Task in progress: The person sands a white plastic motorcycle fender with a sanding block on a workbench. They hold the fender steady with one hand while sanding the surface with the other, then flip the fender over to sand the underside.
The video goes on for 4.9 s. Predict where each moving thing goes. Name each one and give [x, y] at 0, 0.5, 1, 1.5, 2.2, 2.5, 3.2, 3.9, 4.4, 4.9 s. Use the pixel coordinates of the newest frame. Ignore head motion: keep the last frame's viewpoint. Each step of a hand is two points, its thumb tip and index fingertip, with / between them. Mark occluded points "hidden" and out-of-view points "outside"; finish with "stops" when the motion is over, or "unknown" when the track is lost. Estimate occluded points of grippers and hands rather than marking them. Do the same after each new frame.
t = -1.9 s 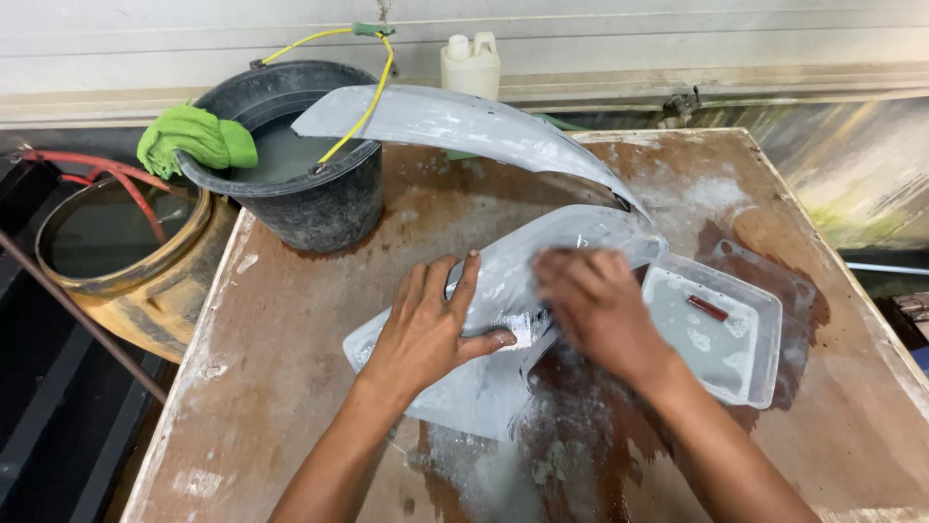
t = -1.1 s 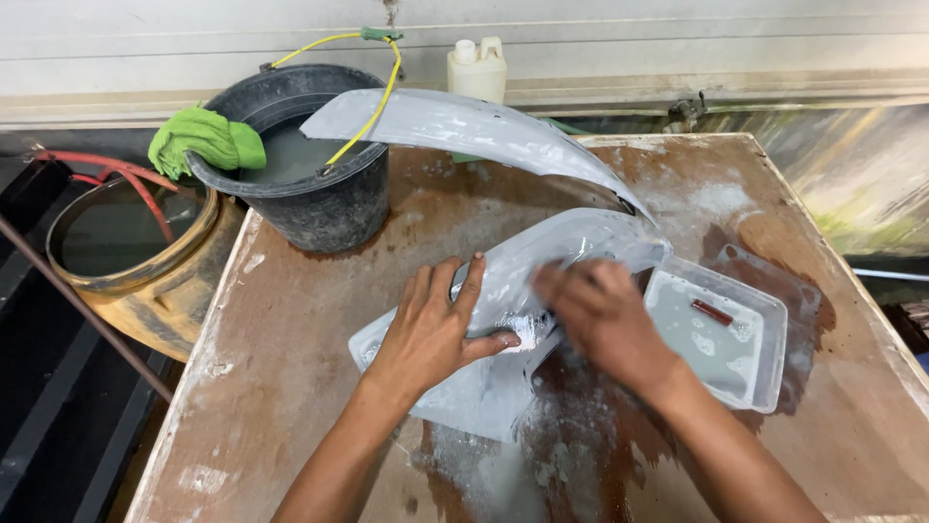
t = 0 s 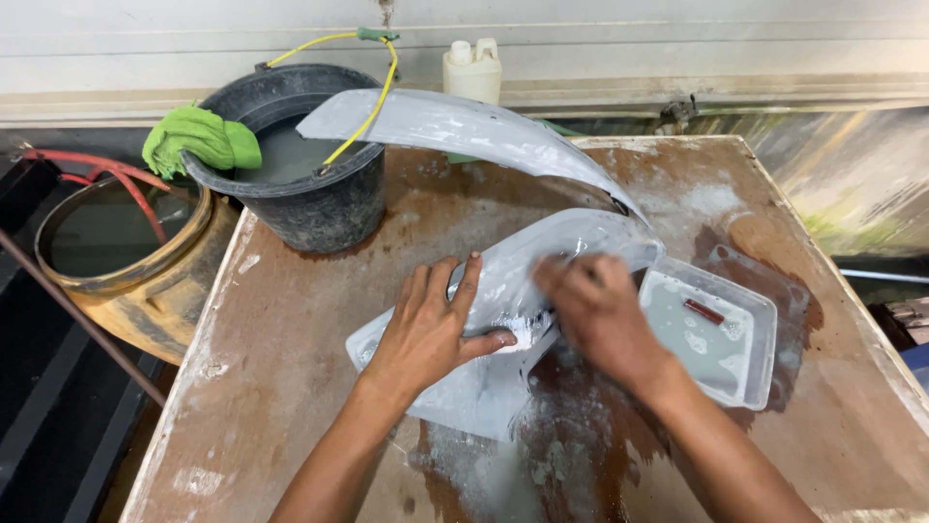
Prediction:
small dark sandpaper piece: hidden hidden hidden hidden hidden [527, 281] hidden hidden [583, 247] [532, 283]
right hand: [550, 292]/[534, 281] [544, 295]/[526, 288] [534, 292]/[510, 283] [532, 296]/[508, 288] [533, 286]/[516, 283] [522, 306]/[500, 307] [528, 302]/[507, 295] [529, 295]/[506, 289] [547, 272]/[532, 262] [545, 313]/[501, 296]

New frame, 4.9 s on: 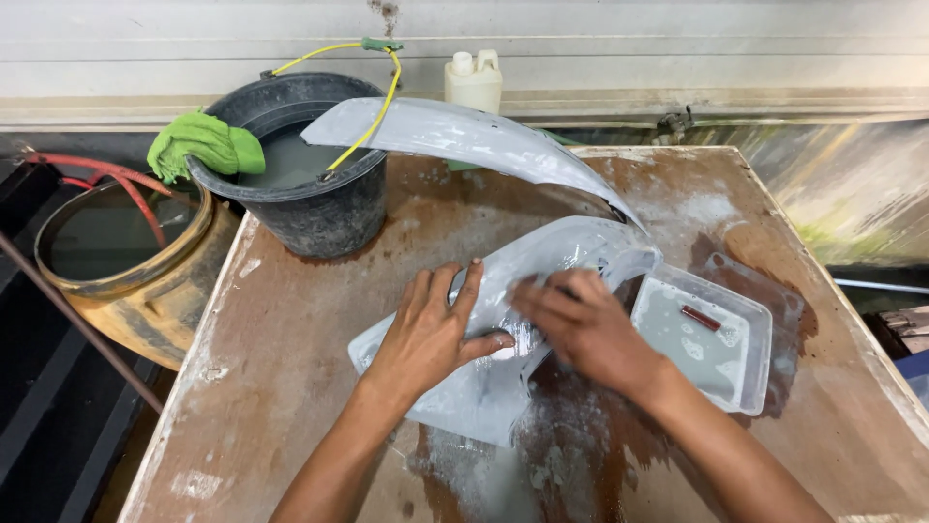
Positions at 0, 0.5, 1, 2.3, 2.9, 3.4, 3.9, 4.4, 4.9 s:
small dark sandpaper piece: [531, 286] hidden hidden [568, 262] [563, 263] [534, 299] [560, 264] hidden hidden
right hand: [544, 316]/[501, 299] [546, 294]/[523, 282] [545, 306]/[527, 295] [552, 286]/[535, 272] [553, 294]/[533, 279] [539, 329]/[521, 320] [546, 299]/[530, 280] [540, 315]/[517, 298] [540, 316]/[515, 298]

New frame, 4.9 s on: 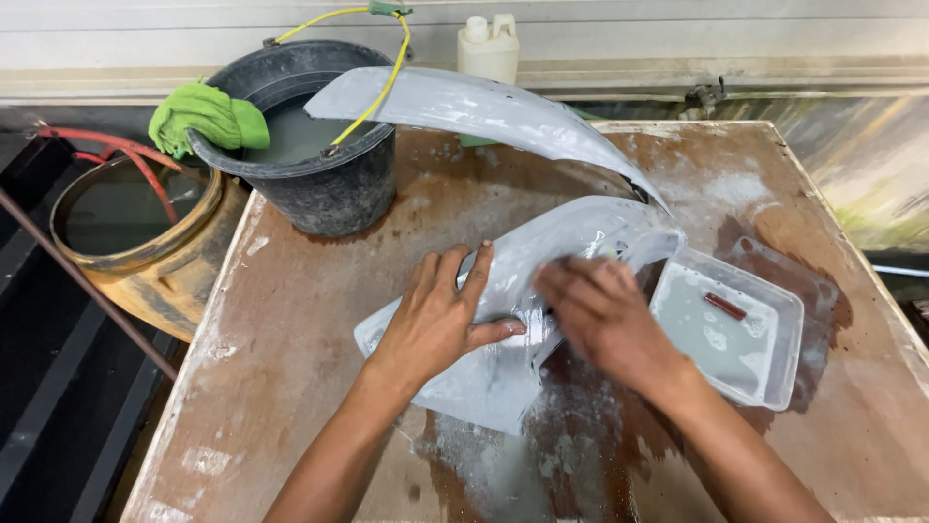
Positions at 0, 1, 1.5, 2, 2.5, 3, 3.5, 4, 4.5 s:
small dark sandpaper piece: hidden [546, 286] [579, 251] hidden hidden hidden [539, 290] [582, 242] [540, 285]
right hand: [553, 302]/[527, 284] [546, 317]/[526, 304] [570, 287]/[550, 271] [561, 303]/[539, 288] [549, 303]/[535, 299] [580, 279]/[563, 258] [541, 317]/[520, 307] [576, 270]/[556, 255] [539, 315]/[519, 302]

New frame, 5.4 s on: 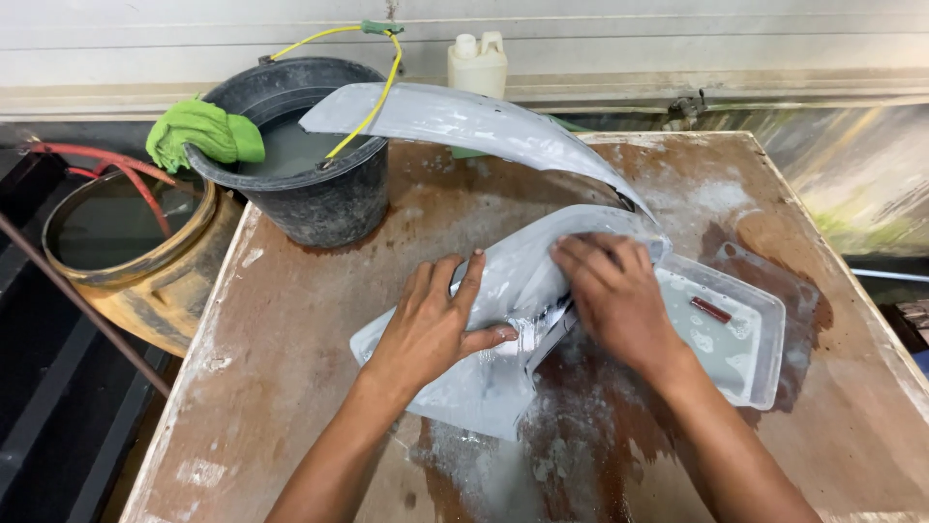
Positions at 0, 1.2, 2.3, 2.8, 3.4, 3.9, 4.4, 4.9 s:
small dark sandpaper piece: [578, 243] [551, 279] [577, 244] [528, 293] [587, 239] [539, 290] [537, 294] [535, 299]
right hand: [569, 274]/[548, 251] [548, 313]/[521, 295] [565, 275]/[549, 256] [530, 321]/[507, 310] [577, 267]/[561, 251] [539, 320]/[511, 303] [560, 292]/[553, 253] [538, 322]/[543, 250]

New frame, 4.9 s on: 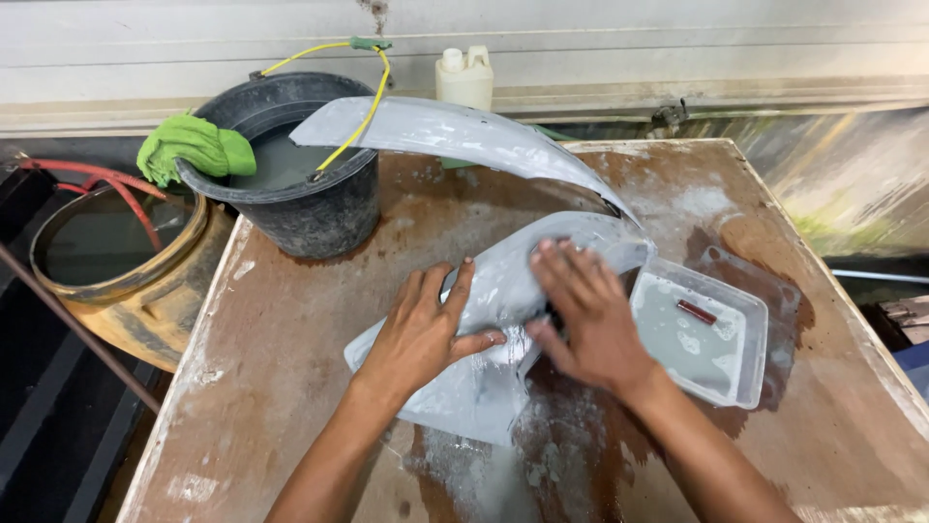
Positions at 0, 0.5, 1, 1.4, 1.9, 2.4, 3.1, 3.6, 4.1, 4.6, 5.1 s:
small dark sandpaper piece: [523, 304] [522, 309] [522, 317] [551, 286] [586, 249] [566, 248] [544, 248] [519, 276] [520, 280] [537, 259] [507, 293]
left hand: [497, 338]/[469, 262] [478, 303]/[472, 260] [475, 301]/[471, 262] [474, 301]/[469, 261] [480, 331]/[465, 264] [470, 319]/[466, 269] [470, 328]/[455, 269] [490, 358]/[456, 272] [489, 373]/[463, 274] stops
right hand: [526, 328]/[530, 256] [504, 390]/[496, 326] [516, 374]/[510, 316] [522, 364]/[516, 314] [568, 304]/[559, 255] [535, 311]/[536, 252] [536, 294]/[518, 260] [512, 310]/[489, 299] [514, 311]/[490, 300] [525, 287]/[509, 280] [498, 333]/[478, 317]

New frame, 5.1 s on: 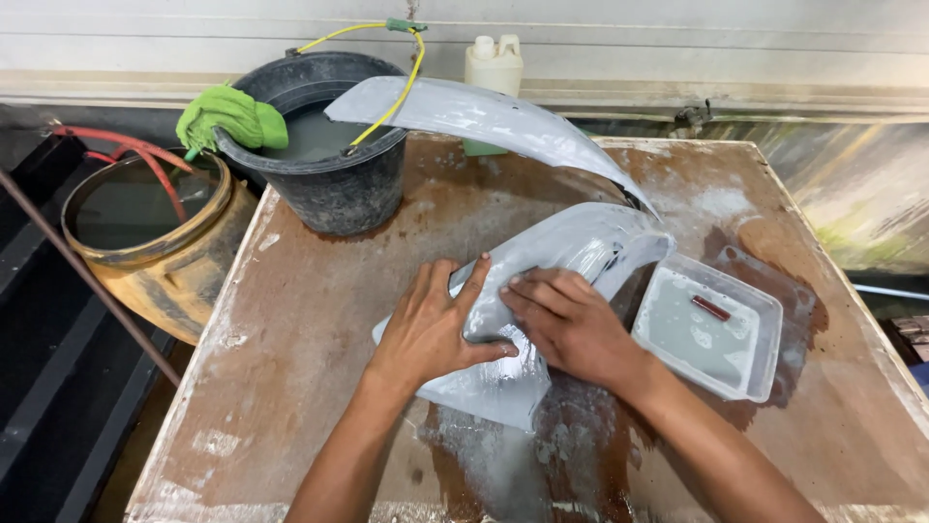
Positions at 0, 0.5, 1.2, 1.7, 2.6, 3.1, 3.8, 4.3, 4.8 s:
small dark sandpaper piece: [528, 278] [561, 238] [538, 265] [561, 243] [523, 285] [562, 242] [539, 262] [588, 249] [555, 248]
right hand: [517, 316]/[499, 300] [550, 265]/[535, 249] [532, 292]/[513, 282] [548, 271]/[533, 265] [530, 310]/[496, 304] [564, 264]/[534, 252] [539, 289]/[509, 277] [570, 256]/[574, 247] [561, 273]/[524, 257]

